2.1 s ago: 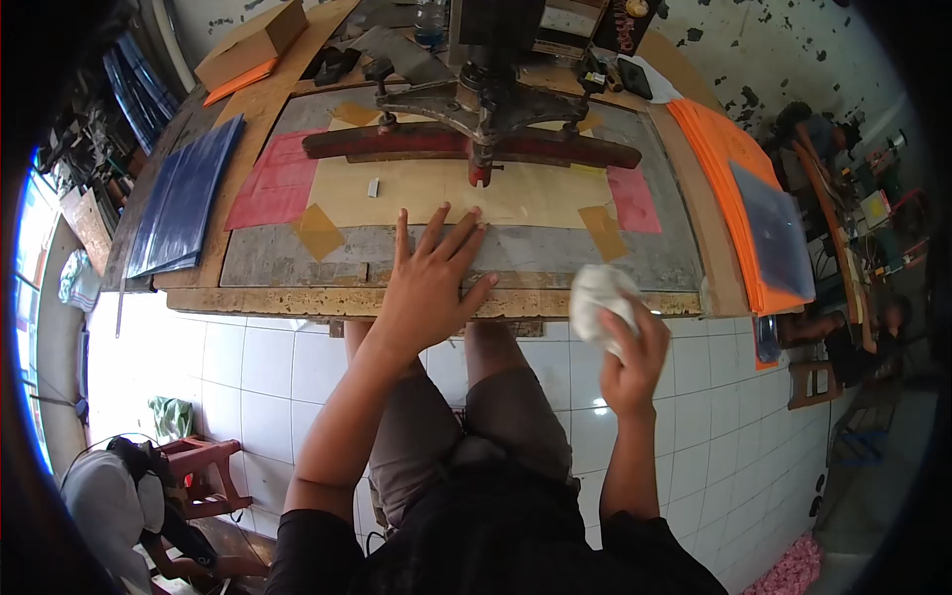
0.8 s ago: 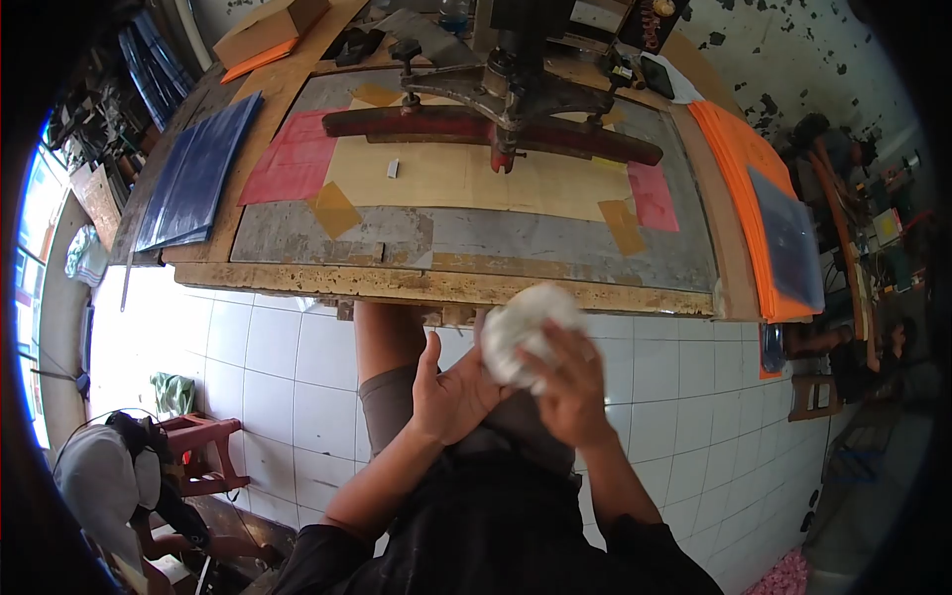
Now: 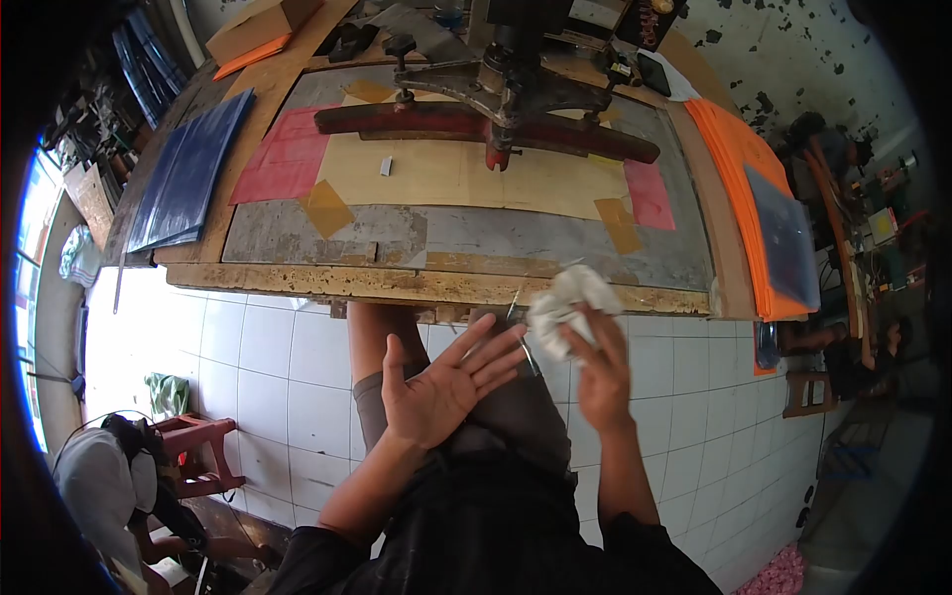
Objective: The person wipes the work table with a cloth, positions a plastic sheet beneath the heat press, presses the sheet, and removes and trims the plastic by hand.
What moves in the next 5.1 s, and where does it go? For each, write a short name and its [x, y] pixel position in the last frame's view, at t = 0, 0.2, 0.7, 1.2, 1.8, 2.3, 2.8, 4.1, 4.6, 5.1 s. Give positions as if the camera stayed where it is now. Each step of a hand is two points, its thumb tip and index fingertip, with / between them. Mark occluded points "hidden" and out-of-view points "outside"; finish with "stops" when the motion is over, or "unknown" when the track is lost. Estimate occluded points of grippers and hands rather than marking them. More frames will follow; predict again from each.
white cloth: [571, 308] [631, 314] [552, 336] [559, 347] [736, 261] [720, 274] [720, 274] [601, 254] [604, 227] [587, 190]
clear plastic sheet: [498, 354] [505, 357] [559, 353] [548, 348] [525, 360] [558, 379] [559, 327] [588, 287] [591, 273] [585, 262]
left hand: [389, 331]/[496, 319] [419, 329]/[498, 321] [528, 326]/[579, 321] [497, 315]/[575, 323] [475, 326]/[576, 329] [518, 404]/[557, 330] [504, 341]/[493, 282] [553, 371]/[562, 321] [536, 333]/[538, 287] [537, 336]/[538, 283]
right hand: [585, 355]/[562, 330] [633, 346]/[637, 312] [563, 382]/[536, 365] [565, 391]/[541, 374] [728, 298]/[736, 259] [633, 370]/[622, 350] [670, 308]/[680, 279] [599, 285]/[604, 246] [593, 260]/[597, 221] [581, 217]/[574, 186]

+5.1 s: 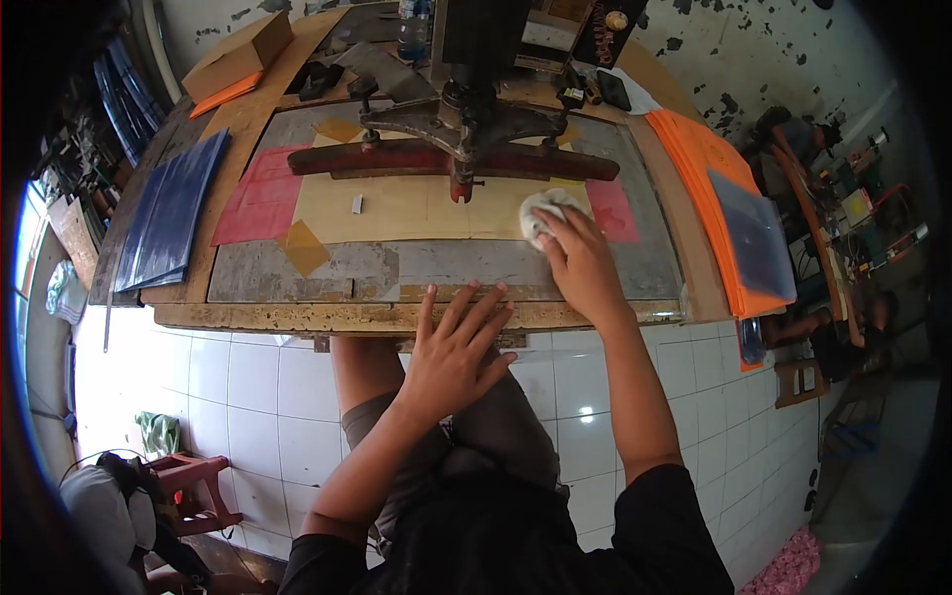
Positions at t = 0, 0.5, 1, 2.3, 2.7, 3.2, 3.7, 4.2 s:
white cloth: [547, 214] [668, 250] [670, 243] [611, 226] [588, 220] [532, 259] [550, 294] [585, 309]
left hand: [511, 357]/[507, 307] [516, 358]/[506, 308] [516, 358]/[506, 308] [517, 303]/[504, 246] [513, 290]/[494, 226] [507, 282]/[492, 220] [509, 294]/[502, 252] [513, 295]/[501, 251]
right hand: [545, 239]/[536, 210] [661, 268]/[663, 244] [658, 258]/[660, 238] [598, 245]/[599, 216] [572, 250]/[569, 220] [528, 299]/[516, 267] [536, 346]/[522, 311] [568, 349]/[571, 316]

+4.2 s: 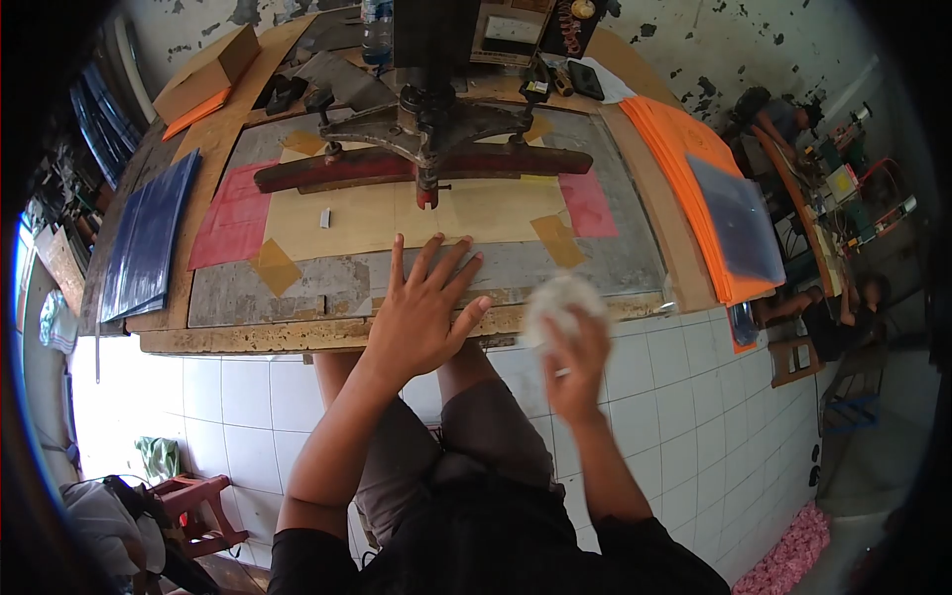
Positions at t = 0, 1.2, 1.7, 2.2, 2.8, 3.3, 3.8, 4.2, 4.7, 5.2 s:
white cloth: [562, 309] [545, 319] [671, 307] [701, 236] [692, 245] stops
clear plastic sheet: [538, 275] [542, 269] [551, 277] [533, 320] [519, 369] [510, 353] [428, 287] [413, 283] [411, 273] [420, 254]
left hand: [485, 302]/[472, 256] [489, 321]/[501, 281] [500, 348]/[502, 287] [474, 390]/[486, 335] [501, 390]/[506, 346] [450, 341]/[442, 290] [355, 263]/[354, 237] [341, 246]/[344, 223] [345, 242]/[344, 220] [377, 250]/[384, 213]
right hand: [549, 351]/[549, 317] [523, 358]/[519, 350] [690, 338]/[679, 316] [652, 289]/[668, 249] [592, 359]/[591, 348] [589, 345]/[609, 308] [529, 238]/[528, 213] [520, 246]/[518, 216] [512, 232]/[511, 205] [511, 209]/[511, 200]

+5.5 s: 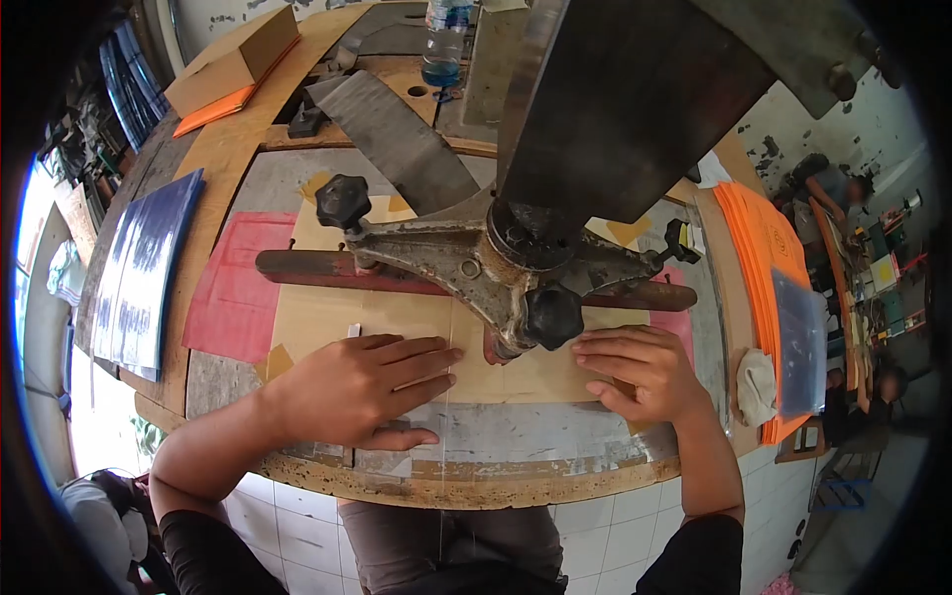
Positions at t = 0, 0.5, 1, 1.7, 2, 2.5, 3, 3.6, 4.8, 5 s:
left hand: [431, 437]/[441, 379] [430, 434]/[441, 379] [425, 427]/[437, 361] [424, 423]/[442, 358] [431, 430]/[457, 348] [432, 429]/[458, 348] [431, 427]/[457, 347] [431, 430]/[453, 362] stops
right hand: [592, 382]/[585, 363] [590, 381]/[585, 361] [601, 358]/[592, 340] [602, 355]/[591, 339] [601, 355]/[593, 339] [600, 356]/[593, 339] [602, 355]/[594, 340] [602, 365]/[593, 349] stops

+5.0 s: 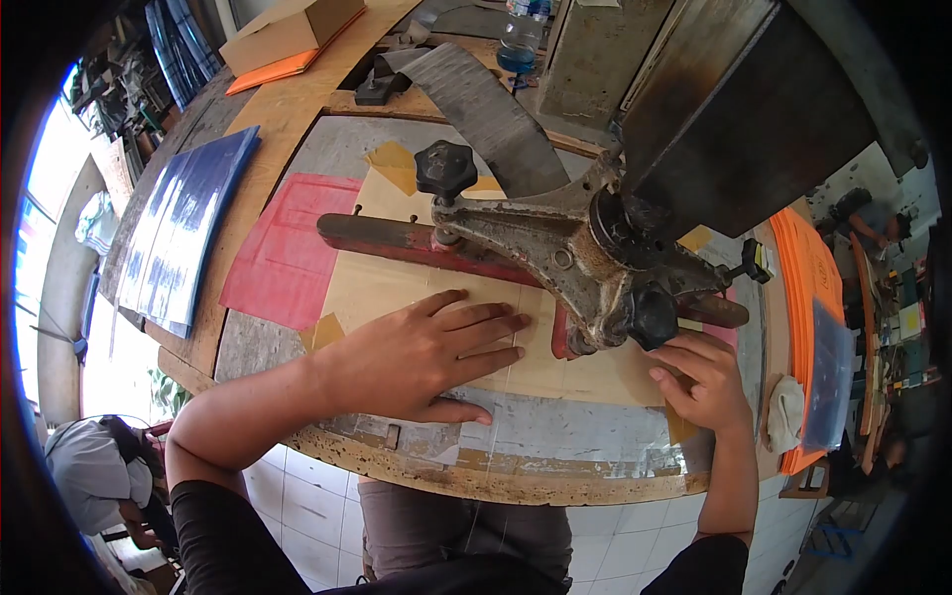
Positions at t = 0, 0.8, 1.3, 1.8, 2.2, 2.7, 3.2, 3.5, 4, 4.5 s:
left hand: [488, 419]/[517, 351] [485, 420]/[517, 352] [486, 420]/[518, 353] [481, 420]/[519, 358] [484, 425]/[510, 358] [484, 418]/[512, 355] [491, 405]/[507, 325] [490, 396]/[509, 317] [507, 473]/[531, 402] [507, 457]/[522, 389]
right hand: [657, 374]/[649, 351] [656, 375]/[649, 352] [653, 368]/[647, 349] [646, 363]/[649, 356] [640, 363]/[644, 360] [641, 361]/[642, 354] [642, 356]/[642, 336] [642, 356]/[643, 337] [645, 361]/[650, 349] [646, 362]/[650, 349]

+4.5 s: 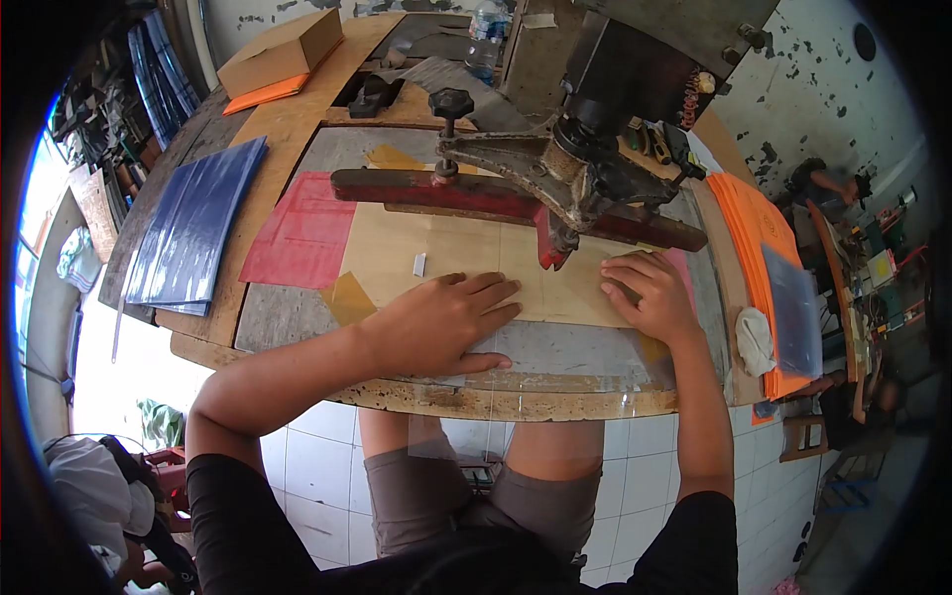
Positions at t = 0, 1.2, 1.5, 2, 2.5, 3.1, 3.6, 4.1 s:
left hand: [508, 363]/[511, 304] [502, 352]/[514, 297] [501, 351]/[516, 296] [504, 348]/[509, 297] [508, 348]/[511, 301] [398, 393]/[399, 352] [389, 389]/[347, 383] [384, 389]/[347, 386]
right hand: [609, 287]/[610, 277] [610, 284]/[612, 277] [611, 287]/[613, 280] [609, 286]/[613, 281] [609, 291]/[613, 283] [675, 373]/[671, 359] [663, 416]/[670, 375] [659, 420]/[672, 379]

